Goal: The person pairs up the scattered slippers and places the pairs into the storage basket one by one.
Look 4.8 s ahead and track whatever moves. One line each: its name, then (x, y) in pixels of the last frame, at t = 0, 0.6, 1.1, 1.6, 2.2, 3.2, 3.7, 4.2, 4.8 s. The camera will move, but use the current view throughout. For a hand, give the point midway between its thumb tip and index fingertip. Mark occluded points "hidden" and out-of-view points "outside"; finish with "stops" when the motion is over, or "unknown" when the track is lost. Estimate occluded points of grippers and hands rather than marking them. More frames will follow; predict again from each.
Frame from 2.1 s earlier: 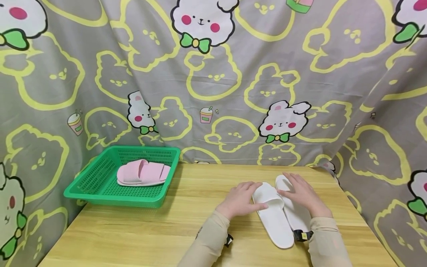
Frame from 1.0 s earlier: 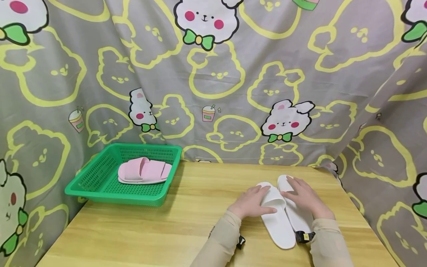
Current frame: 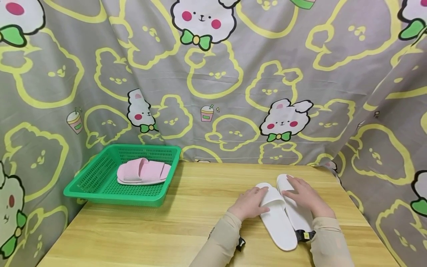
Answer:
white slipper: (277, 217) (275, 216) (266, 212) (265, 211) (264, 210) (257, 208) (256, 206) (254, 204) (251, 198)
left hand: (270, 200) (266, 199) (257, 195) (259, 193) (258, 192) (249, 189) (248, 189) (247, 187) (242, 182)
right hand: (286, 185) (286, 184) (290, 183) (291, 182) (291, 183) (294, 183) stops

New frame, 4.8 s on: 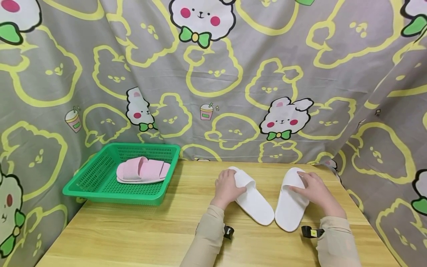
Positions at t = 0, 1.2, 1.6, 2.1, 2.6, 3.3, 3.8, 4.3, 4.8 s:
white slipper: (250, 197) (241, 182) (240, 179) (237, 174) (236, 170) (235, 169) (236, 170) (236, 171) (238, 173)
white slipper: (292, 200) (288, 195) (287, 192) (287, 186) (287, 183) (285, 177) (281, 177) stops
left hand: (241, 181) (230, 173) (228, 172) (226, 168) (224, 166) (224, 166) (225, 166) (225, 167) (227, 169)
right hand: (296, 181) (297, 179) (298, 178) (301, 175) (301, 172) (302, 171) (299, 171) (295, 171) (295, 172)

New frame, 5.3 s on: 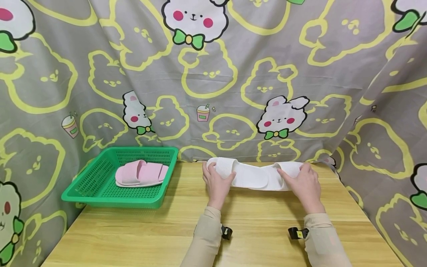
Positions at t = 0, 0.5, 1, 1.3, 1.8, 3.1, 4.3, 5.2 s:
white slipper: (237, 174) (239, 175) (240, 175) (241, 175) (243, 175) (247, 176) (252, 177) (256, 177)
left hand: (225, 169) (226, 168) (227, 168) (228, 169) (230, 168) (234, 169) (239, 170) (242, 177)

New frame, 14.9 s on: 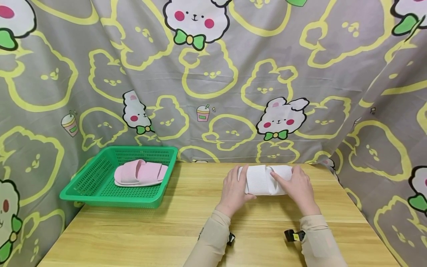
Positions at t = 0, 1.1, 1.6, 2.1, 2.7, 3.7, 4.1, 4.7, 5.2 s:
white slipper: (266, 181) (267, 181) (267, 181) (268, 180) (269, 180) (266, 179) (265, 178) (258, 176) (249, 173)
white slipper: (275, 180) (273, 180) (274, 181) (275, 180) (275, 180) (273, 177) (272, 176) (267, 174) (259, 172)
left hand: (252, 183) (253, 183) (254, 184) (254, 182) (255, 182) (254, 181) (253, 181) (246, 179) (236, 176)
right hand: (283, 174) (282, 174) (283, 175) (284, 174) (285, 174) (282, 171) (282, 170) (281, 163) (281, 162)

